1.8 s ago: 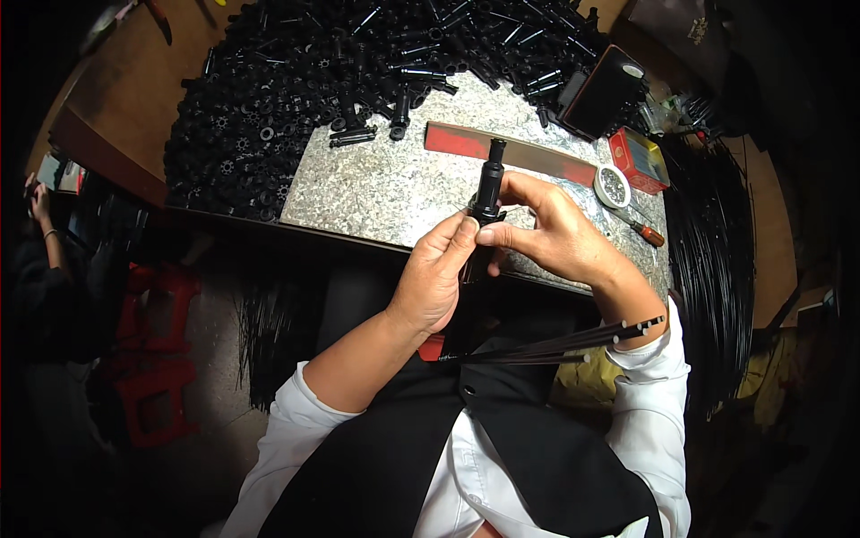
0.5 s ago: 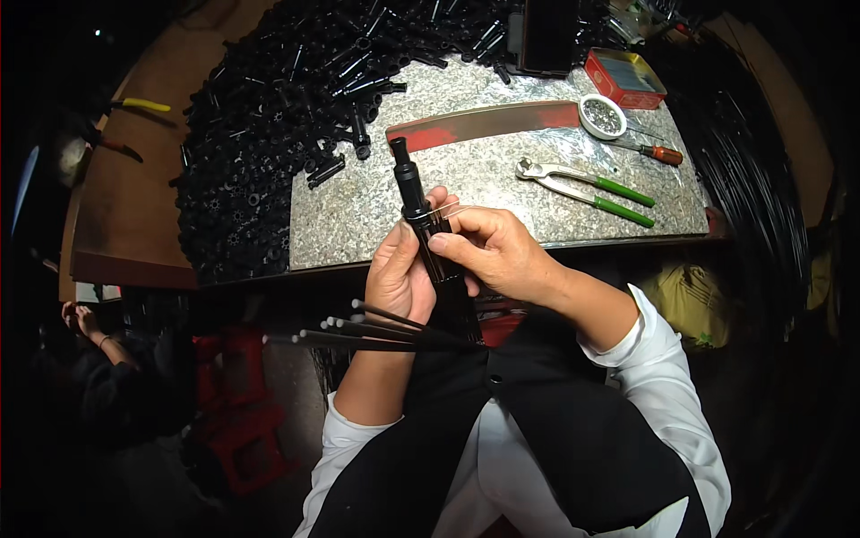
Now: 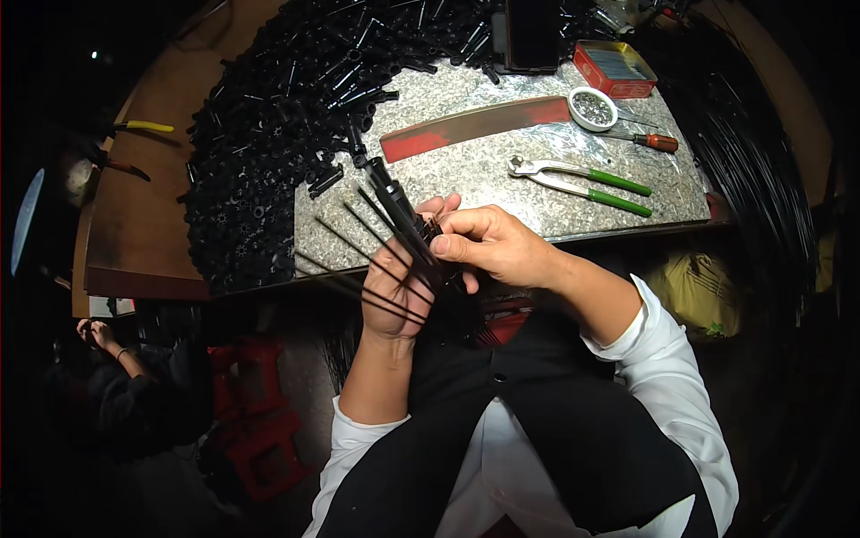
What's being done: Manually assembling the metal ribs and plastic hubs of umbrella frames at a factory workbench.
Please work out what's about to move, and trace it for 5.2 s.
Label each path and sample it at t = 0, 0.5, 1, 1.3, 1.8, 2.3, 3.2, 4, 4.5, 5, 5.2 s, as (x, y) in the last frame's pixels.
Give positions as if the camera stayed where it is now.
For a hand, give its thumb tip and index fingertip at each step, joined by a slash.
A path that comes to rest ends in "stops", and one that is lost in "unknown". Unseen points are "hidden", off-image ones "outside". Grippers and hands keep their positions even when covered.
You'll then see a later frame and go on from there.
black umbrella rib and hub assembly: (423, 245) (423, 252) (388, 252) (350, 256) (334, 261) (380, 235) (360, 277) (361, 298) (355, 295) (354, 288) (309, 268)
left hand: (394, 235)/(432, 205) (401, 255)/(425, 216) (362, 243)/(374, 211) (336, 269)/(351, 240) (341, 268)/(326, 249) (381, 247)/(387, 212) (400, 276)/(379, 262) (404, 296)/(384, 296) (396, 296)/(377, 293) (392, 277)/(376, 265) (341, 250)/(338, 237)
right hand: (433, 241)/(443, 264) (430, 258)/(436, 274) (396, 260)/(414, 270) (366, 267)/(395, 264) (362, 286)/(388, 277) (398, 260)/(422, 261) (403, 289)/(416, 283) (401, 311)/(414, 293) (392, 311)/(393, 307) (440, 297)/(440, 259) (544, 216)/(555, 182)

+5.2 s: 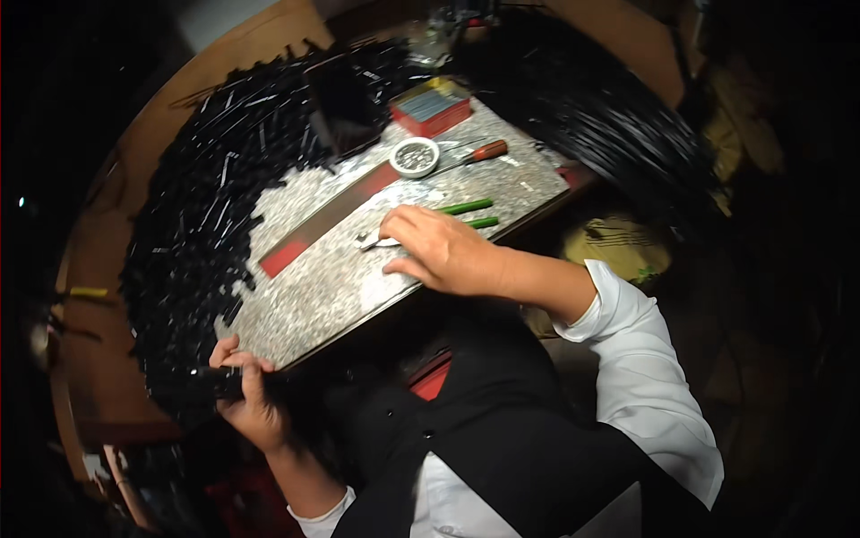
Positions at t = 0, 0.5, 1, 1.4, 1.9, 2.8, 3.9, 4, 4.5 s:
black umbrella rib and hub assembly: (231, 382) (239, 356) (286, 358) (294, 372) (298, 368) (298, 367) (290, 362) stops
green-handled pincers: (430, 226) (406, 228) (423, 216) (376, 289) (360, 304) (374, 347) (372, 346) (381, 352) (386, 336)
left hand: (248, 361)/(243, 353) (258, 344)/(262, 333) (311, 341)/(307, 347) (329, 351)/(304, 354) (348, 378)/(299, 331) (356, 384)/(326, 345) (325, 388)/(311, 324) (325, 391)/(313, 323) (352, 377)/(304, 326)
right hand: (392, 273)/(388, 241) (436, 242)/(446, 225) (432, 236)/(434, 225) (406, 275)/(415, 258) (381, 296)/(380, 269) (413, 354)/(397, 337) (403, 366)/(376, 328) (410, 367)/(390, 344) (409, 353)/(421, 330)

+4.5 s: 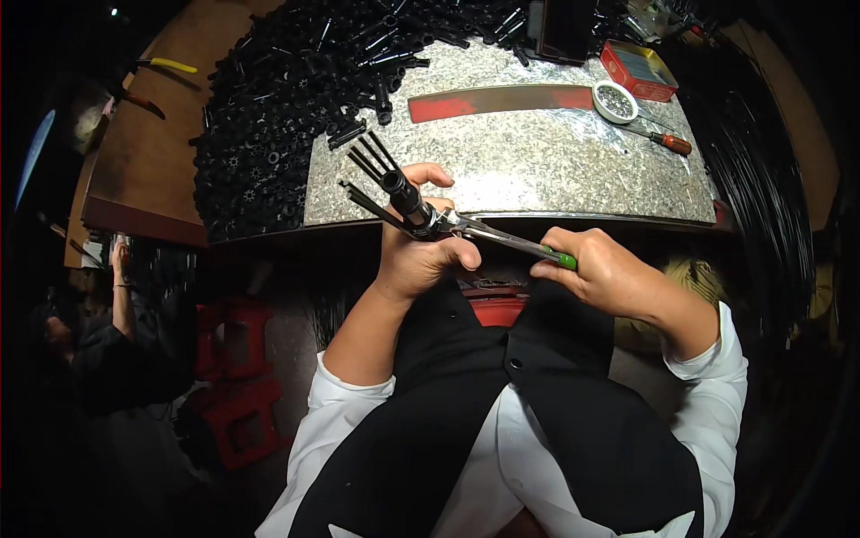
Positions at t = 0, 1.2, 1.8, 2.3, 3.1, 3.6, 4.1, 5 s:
black umbrella rib and hub assembly: (417, 217) (452, 224) (423, 224) (432, 225) (438, 229) (432, 233) (459, 266) (450, 222)
green-handled pincers: (520, 245) (547, 250) (566, 202) (557, 214) (569, 223) (554, 237) (561, 314) (560, 287)
left hand: (482, 268)/(442, 186) (506, 264)/(463, 212) (449, 265)/(443, 232) (474, 266)/(443, 226) (503, 264)/(453, 234) (490, 275)/(448, 229) (490, 328)/(505, 253) (473, 304)/(500, 227)
right hand: (537, 274)/(556, 258) (583, 259)/(600, 243) (610, 196)/(631, 181) (601, 200)/(633, 200) (619, 205)/(642, 219) (605, 247)/(633, 241) (588, 372)/(576, 330) (595, 313)/(589, 316)

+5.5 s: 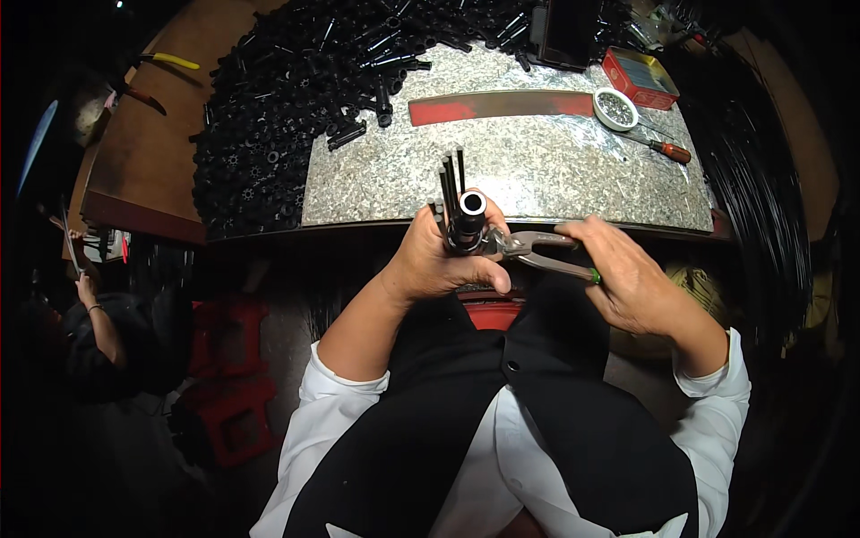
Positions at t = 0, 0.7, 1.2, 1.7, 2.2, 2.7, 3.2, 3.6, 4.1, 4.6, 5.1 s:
black umbrella rib and hub assembly: (464, 231) (447, 228) (430, 232) (418, 244) (425, 245) (430, 244) (431, 242) (433, 239) (465, 242) (465, 250) (456, 244)
green-handled pincers: (555, 254) (541, 247) (606, 105) (580, 96) (589, 84) (595, 82) (579, 91) (593, 85) (566, 180) (559, 185) (544, 203)
left hand: (511, 293)/(501, 238) (507, 263)/(485, 225) (489, 255)/(463, 202) (485, 273)/(455, 202) (490, 272)/(460, 202) (494, 272)/(466, 203) (497, 271)/(467, 201) (497, 266)/(467, 198) (521, 276)/(496, 200) (520, 289)/(502, 208) (509, 286)/(475, 185)
right hand: (595, 276)/(573, 234) (551, 259)/(562, 246) (634, 131)/(632, 117) (613, 107)/(612, 107) (611, 106)/(614, 99) (619, 110)/(616, 100) (610, 106)/(605, 102) (610, 108)/(609, 104) (530, 210)/(525, 212) (511, 217)/(512, 211) (485, 249)/(481, 242)

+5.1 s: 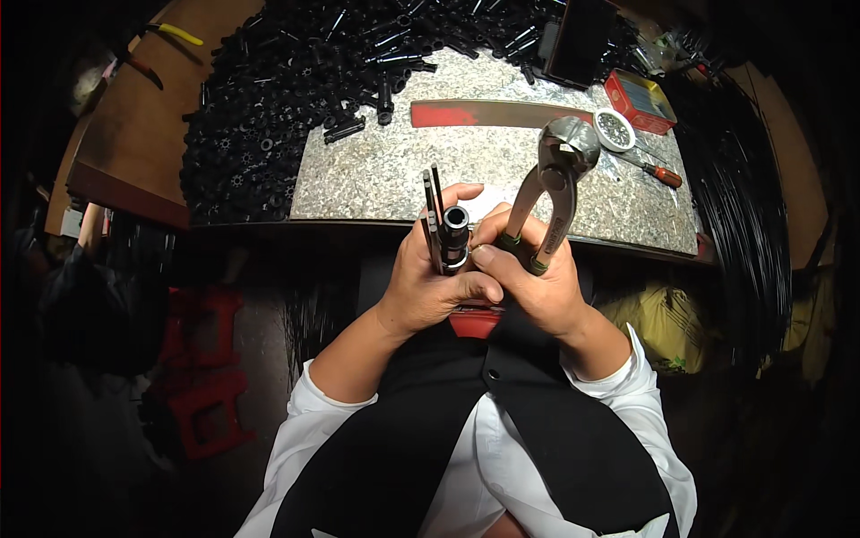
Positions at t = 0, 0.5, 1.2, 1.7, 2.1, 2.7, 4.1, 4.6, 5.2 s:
green-handled pincers: (543, 215) (547, 203) (566, 206) (564, 212) (562, 220) (561, 213) (557, 209) (561, 211) (566, 226)

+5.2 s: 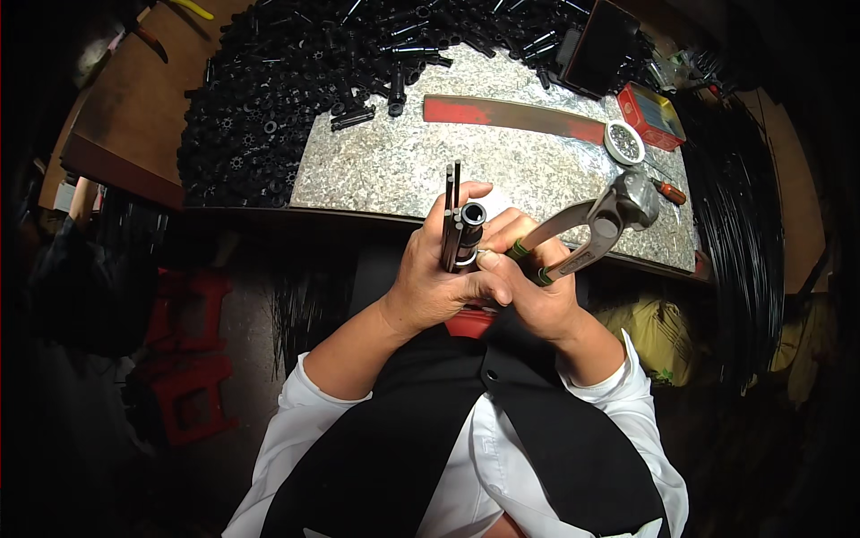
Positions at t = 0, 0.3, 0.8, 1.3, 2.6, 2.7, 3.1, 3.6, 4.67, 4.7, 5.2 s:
black umbrella rib and hub assembly: (462, 247) (452, 247) (428, 246) (398, 237) (423, 247) (424, 249) (421, 230) hidden (516, 194) (506, 191) (472, 262)
green-handled pincers: (578, 237) (543, 243) (505, 203) (508, 264) (530, 278) (527, 278) (524, 264) (565, 208) stops
left hand: (508, 302)/(481, 194) (502, 302)/(480, 207) (460, 311)/(470, 194) (442, 292)/(461, 218) (480, 297)/(471, 252) (481, 287)/(466, 256) (468, 246)/(458, 218) (223, 121)/(252, 119) (485, 248)/(489, 189) (481, 236)/(483, 174) (531, 195)/(489, 81)
right hand: (487, 258)/(489, 257) (483, 256)/(486, 256) (463, 274)/(479, 252) (537, 279)/(511, 226) (571, 289)/(537, 244) (568, 288)/(534, 245) (548, 298)/(535, 232) (448, 320)/(462, 300) (496, 284)/(512, 273) (489, 285)/(505, 272) (457, 324)/(475, 310)

